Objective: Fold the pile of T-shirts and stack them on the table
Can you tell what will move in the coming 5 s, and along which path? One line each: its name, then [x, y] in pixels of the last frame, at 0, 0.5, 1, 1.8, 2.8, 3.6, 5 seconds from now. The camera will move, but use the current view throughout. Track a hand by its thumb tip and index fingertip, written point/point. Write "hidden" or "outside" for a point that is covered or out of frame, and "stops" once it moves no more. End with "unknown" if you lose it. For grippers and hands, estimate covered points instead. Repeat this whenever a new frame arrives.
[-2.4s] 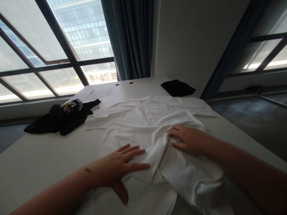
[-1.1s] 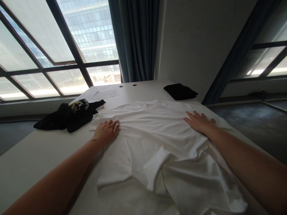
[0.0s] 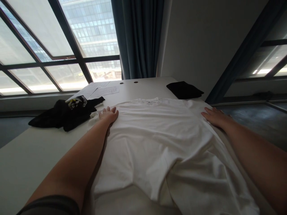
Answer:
white T-shirt: [158, 142] [158, 141] [157, 141] [157, 144] [157, 145] [162, 153] [164, 155]
left hand: [118, 110]/[115, 108] [117, 111]/[113, 108] [121, 111]/[120, 108] [119, 116]/[121, 116] outside/[146, 186] outside [125, 171]/[130, 154]
right hand: [201, 111]/[205, 108] [202, 110]/[203, 108] [193, 113]/[191, 109] [192, 113]/[193, 108] [194, 116]/[191, 112] outside outside

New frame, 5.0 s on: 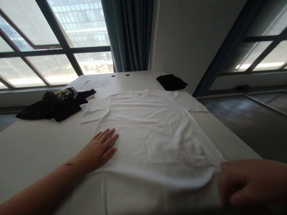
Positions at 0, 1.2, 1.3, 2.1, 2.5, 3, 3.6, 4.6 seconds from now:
white T-shirt: [147, 134] [142, 133] [141, 133] [138, 130] [141, 129] [147, 129] [145, 129] [138, 128]
left hand: [115, 149]/[120, 136] [119, 108]/[116, 104] [121, 104]/[118, 102] [125, 95]/[122, 92] [136, 96]/[133, 92] [134, 95]/[131, 91] [128, 95]/[125, 94] [95, 106]/[95, 104]
right hand: [230, 201]/[219, 205] [147, 104]/[148, 99] [142, 102]/[143, 97] unknown

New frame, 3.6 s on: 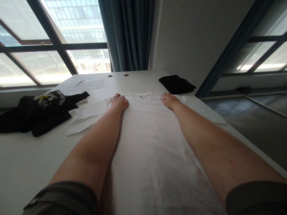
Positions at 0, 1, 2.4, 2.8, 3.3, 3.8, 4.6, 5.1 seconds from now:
white T-shirt: [147, 139] [138, 139] [139, 140] [139, 139] [140, 140] [133, 140] [135, 141] [138, 137]
left hand: [127, 100]/[123, 98] [86, 113]/[87, 110] [104, 99]/[106, 92] [116, 118]/[116, 111] [117, 118]/[116, 110] [104, 117]/[105, 109] [100, 117]/[101, 109] [107, 105]/[105, 101]
right hand: [161, 98]/[161, 94] [161, 97]/[162, 94] [162, 95]/[162, 95] [162, 96]/[161, 96] [156, 101]/[154, 96] [144, 100]/[144, 95] [177, 104]/[177, 99] [178, 104]/[179, 99]

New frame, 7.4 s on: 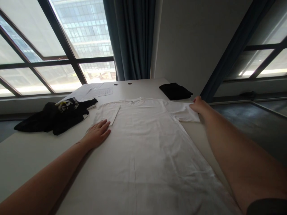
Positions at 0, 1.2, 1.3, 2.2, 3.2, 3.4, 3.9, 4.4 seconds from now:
left hand: [109, 130]/[110, 122] [109, 131]/[110, 122] [109, 130]/[110, 122] [110, 129]/[111, 121] [112, 125]/[112, 117] [112, 124]/[112, 117] [113, 120]/[113, 114] [104, 129]/[106, 122]

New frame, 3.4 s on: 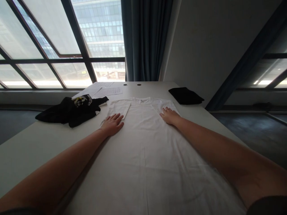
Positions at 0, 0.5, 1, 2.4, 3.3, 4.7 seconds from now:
white T-shirt: [143, 139] [142, 138] [142, 138] [136, 133] [149, 137] [150, 122]
left hand: [123, 123]/[122, 116] [123, 119]/[123, 113] [115, 126]/[116, 120] [68, 179]/[71, 176] [130, 182]/[133, 174] [129, 149]/[127, 136]
right hand: [160, 113]/[162, 109] [158, 110]/[160, 105] [159, 109]/[160, 105] [109, 106]/[111, 104] [138, 110]/[139, 106] [124, 102]/[127, 98]

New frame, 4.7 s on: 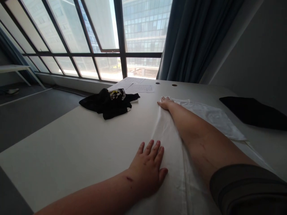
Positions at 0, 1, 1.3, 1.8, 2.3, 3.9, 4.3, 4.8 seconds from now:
white T-shirt: [193, 137] [203, 159] [211, 164] [218, 165] [215, 163] [191, 159] [189, 158] [188, 162]
left hand: [169, 169]/[163, 148] outside/[202, 206] outside outside outside outside outside outside
right hand: [157, 102]/[160, 98] [237, 123]/[227, 121] [240, 119]/[227, 118] [248, 114]/[230, 114] [250, 113]/[231, 114] [182, 112]/[179, 111] [183, 120]/[181, 113] [183, 129]/[183, 123]

